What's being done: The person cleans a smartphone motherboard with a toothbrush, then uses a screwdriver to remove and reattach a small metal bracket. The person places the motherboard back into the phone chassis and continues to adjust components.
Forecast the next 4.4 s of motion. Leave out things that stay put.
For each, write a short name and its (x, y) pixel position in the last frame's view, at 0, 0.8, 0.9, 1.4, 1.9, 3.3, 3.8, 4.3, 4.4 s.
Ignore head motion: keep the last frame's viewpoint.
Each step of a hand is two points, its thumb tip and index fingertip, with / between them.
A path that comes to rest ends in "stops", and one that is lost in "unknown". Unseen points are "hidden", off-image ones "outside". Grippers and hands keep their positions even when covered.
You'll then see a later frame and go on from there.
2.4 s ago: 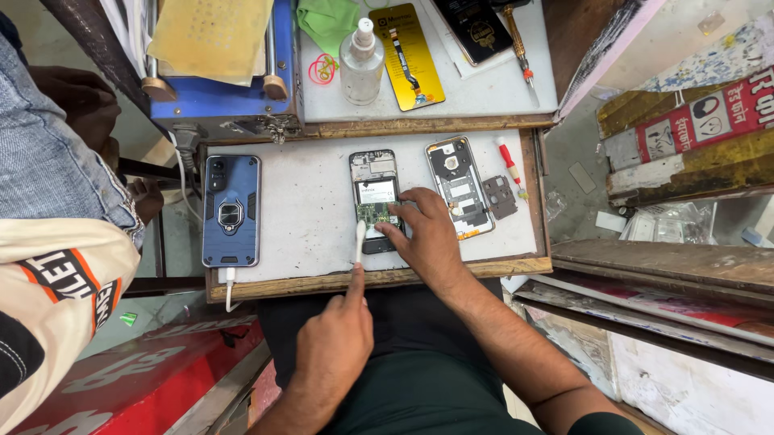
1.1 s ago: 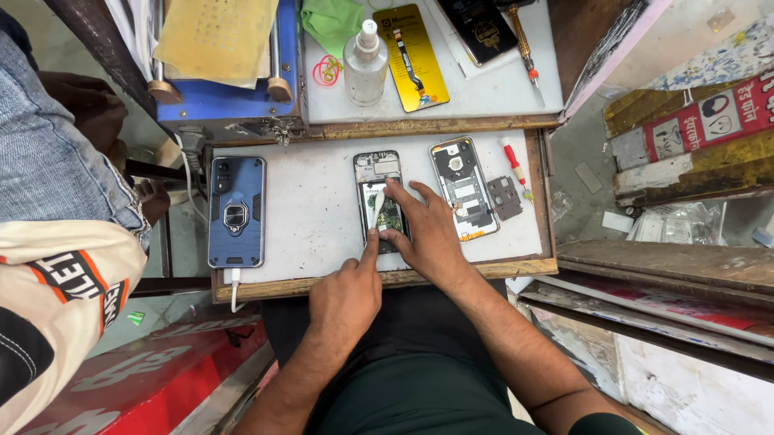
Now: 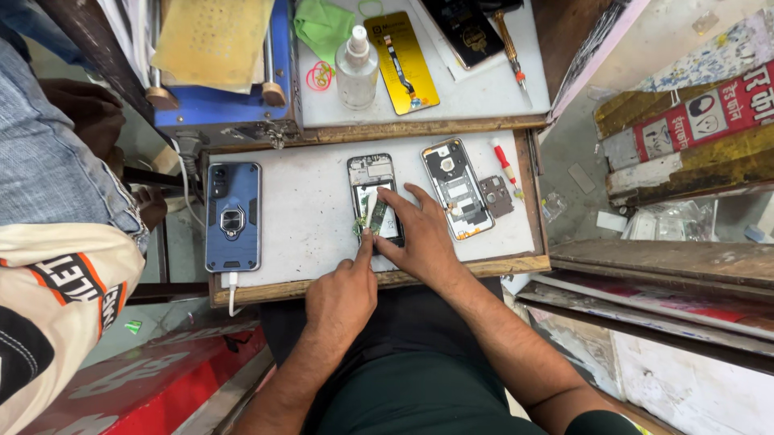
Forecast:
white toothbrush: (369, 222) (359, 228) (352, 246) (354, 240) (367, 254) (364, 223) (360, 221) (357, 235) (356, 237)
left hand: (370, 271)/(365, 234) (357, 279)/(356, 240) (352, 295)/(350, 252) (355, 293)/(352, 251) (370, 306)/(365, 265) (364, 272)/(362, 234) (361, 266)/(358, 230) (362, 282)/(356, 245) (361, 280)/(355, 245)
right hand: (375, 238)/(383, 190) (377, 239)/(383, 193) (375, 239)/(382, 192) (377, 234)/(382, 191) (392, 227)/(373, 207) (373, 237)/(376, 211) (369, 245)/(375, 216) (370, 244)/(379, 199) (370, 245)/(378, 201)

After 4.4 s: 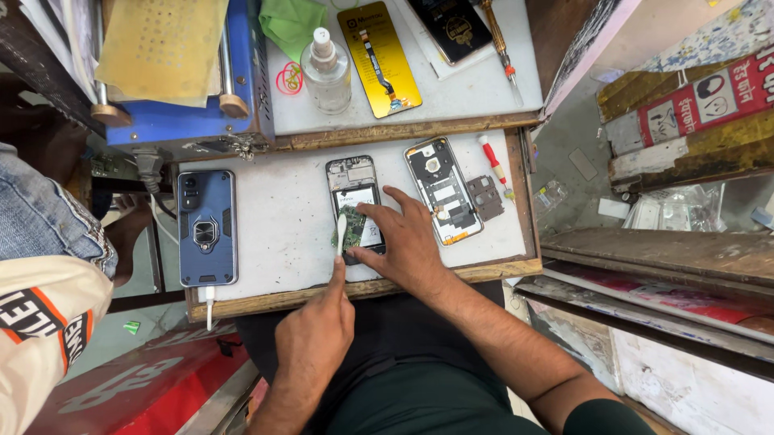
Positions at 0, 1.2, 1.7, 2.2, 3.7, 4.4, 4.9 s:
white toothbrush: (340, 245) (343, 256) (328, 253) (351, 260) (264, 231) (263, 238) (263, 238)
green smartphone motherboard: (351, 227) (345, 229) (349, 228) (344, 228) (355, 231) (320, 222) (339, 225)
left hand: (346, 291)/(339, 254) (345, 306)/(340, 267) (336, 301)/(329, 266) (347, 308)/(344, 271) (269, 260)/(253, 234) (307, 225)/(309, 222) (327, 232)/(325, 216)
right hand: (354, 254)/(361, 208) (360, 246)/(368, 237) (364, 243)/(369, 230) (363, 244)/(370, 231) (369, 239)/(373, 224) (412, 215)/(399, 227) (394, 218)/(388, 208)

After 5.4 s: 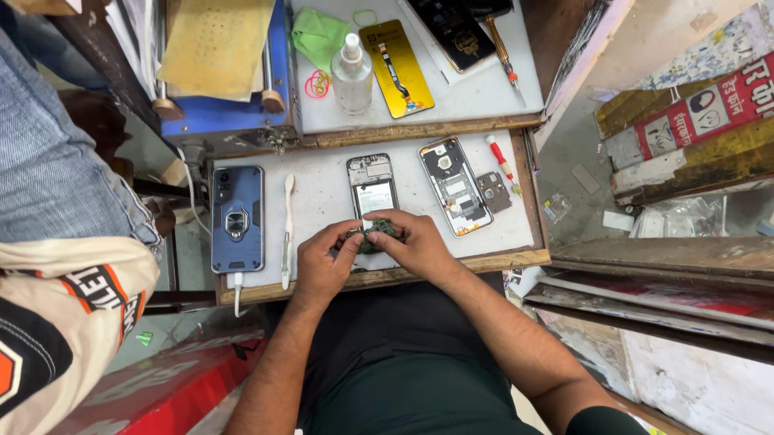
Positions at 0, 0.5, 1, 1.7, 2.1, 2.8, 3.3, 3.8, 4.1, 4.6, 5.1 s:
green smartphone motherboard: (373, 233) (377, 222) (370, 219) (382, 205) (385, 204) (374, 171) (380, 173) (378, 184) (379, 188) stops
left hand: (361, 236)/(357, 221) (358, 231)/(349, 213) (453, 204)/(459, 196) (459, 196)/(458, 183) (364, 167)/(366, 156) (350, 180)/(353, 168) (362, 192)/(360, 178) (363, 194)/(363, 185) (366, 194)/(353, 173) (368, 195)/(359, 175) (368, 197)/(360, 175)
right hand: (371, 238)/(367, 215) (378, 219)/(371, 196) (376, 223)/(375, 183) (391, 202)/(386, 175) (390, 211)/(392, 206) (385, 173)/(382, 162) (386, 180)/(386, 152) (377, 192)/(378, 166) (374, 199)/(374, 172) (372, 199)/(375, 175) (374, 200)/(373, 179)

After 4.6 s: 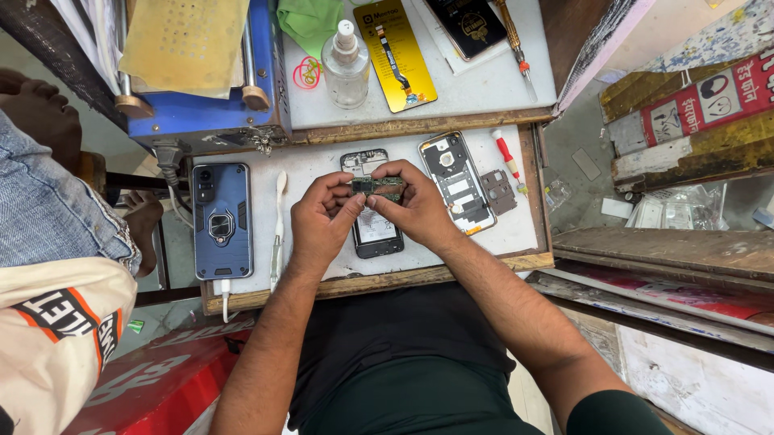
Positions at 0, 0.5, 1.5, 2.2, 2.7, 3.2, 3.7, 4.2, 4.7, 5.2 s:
green smartphone motherboard: (376, 188) (373, 190) (372, 193) (371, 181) (372, 185) (367, 185) (362, 186) (369, 182) (385, 148) (378, 161)
left hand: (363, 195)/(354, 173) (363, 196)/(355, 172) (363, 201)/(356, 178) (357, 185)/(353, 156) (367, 202)/(359, 168) (342, 190)/(335, 176) (472, 199)/(474, 193) (483, 205)/(479, 204) (393, 173)/(399, 157) (366, 173)/(359, 160)
right hand: (368, 199)/(372, 173) (370, 200)/(369, 178) (372, 203)/(368, 184) (378, 177)/(368, 158) (385, 172)/(369, 160) (365, 194)/(359, 163) (358, 199)/(355, 167) (364, 187)/(356, 158) (384, 160)/(379, 129) (386, 170)/(387, 142)

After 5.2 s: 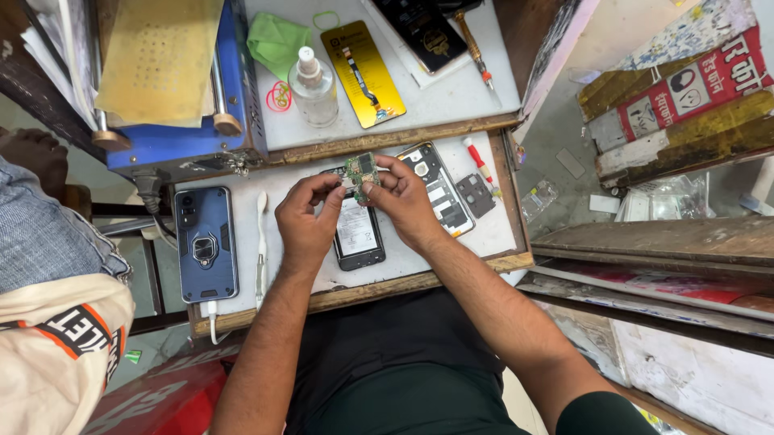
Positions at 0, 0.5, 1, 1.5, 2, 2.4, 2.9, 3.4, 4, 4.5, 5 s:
green smartphone motherboard: (356, 175) (354, 178) (365, 181) (367, 182) (367, 181) (366, 181) (367, 180) (371, 182) (370, 181) (370, 182) (360, 185)
left hand: (344, 187)/(336, 175) (355, 194)/(352, 185) (359, 197)/(350, 183) (359, 198)/(347, 179) (359, 199)/(345, 176) (360, 199)/(346, 175) (357, 199)/(345, 174) (363, 201)/(351, 176) (363, 201)/(351, 176) (360, 198)/(350, 177) (346, 187)/(350, 178)
right hand: (364, 183)/(363, 156) (363, 184)/(362, 159) (362, 189)/(360, 174) (365, 193)/(361, 176) (367, 190)/(361, 175) (367, 191)/(363, 168) (368, 194)/(366, 167) (371, 195)/(368, 169) (370, 193)/(367, 168) (368, 194)/(366, 167) (368, 187)/(359, 171)

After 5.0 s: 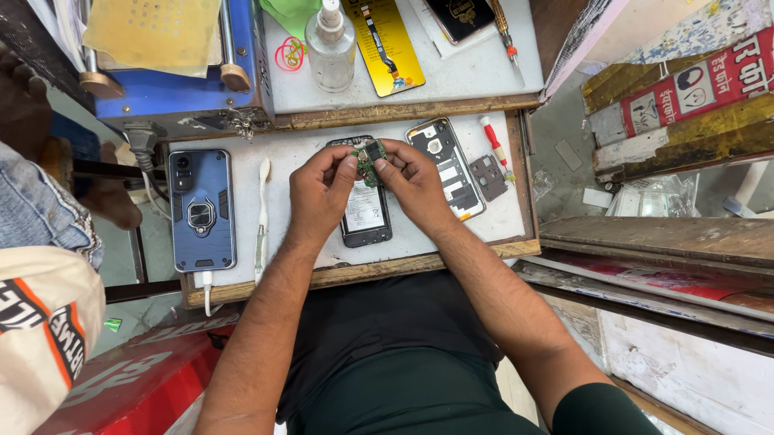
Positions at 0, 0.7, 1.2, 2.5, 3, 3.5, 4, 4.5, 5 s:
green smartphone motherboard: (369, 158) (419, 142) (510, 118) (390, 157) (372, 146) (374, 147) (375, 144) (373, 151) (366, 162)
left hand: (354, 159)/(358, 151) (348, 155)/(349, 148) (433, 194)/(429, 184) (360, 160)/(361, 151) (351, 160)/(351, 150) (343, 161)/(340, 147) (354, 169)/(350, 159) (351, 167)/(346, 158) (346, 163)/(341, 154)
right hand: (377, 162)/(368, 144) (432, 136)/(428, 113) (519, 115)/(516, 106) (402, 168)/(390, 162) (382, 158)/(373, 140) (385, 155)/(391, 119) (387, 150)/(391, 128) (373, 162)/(378, 135) (363, 179)/(361, 151)

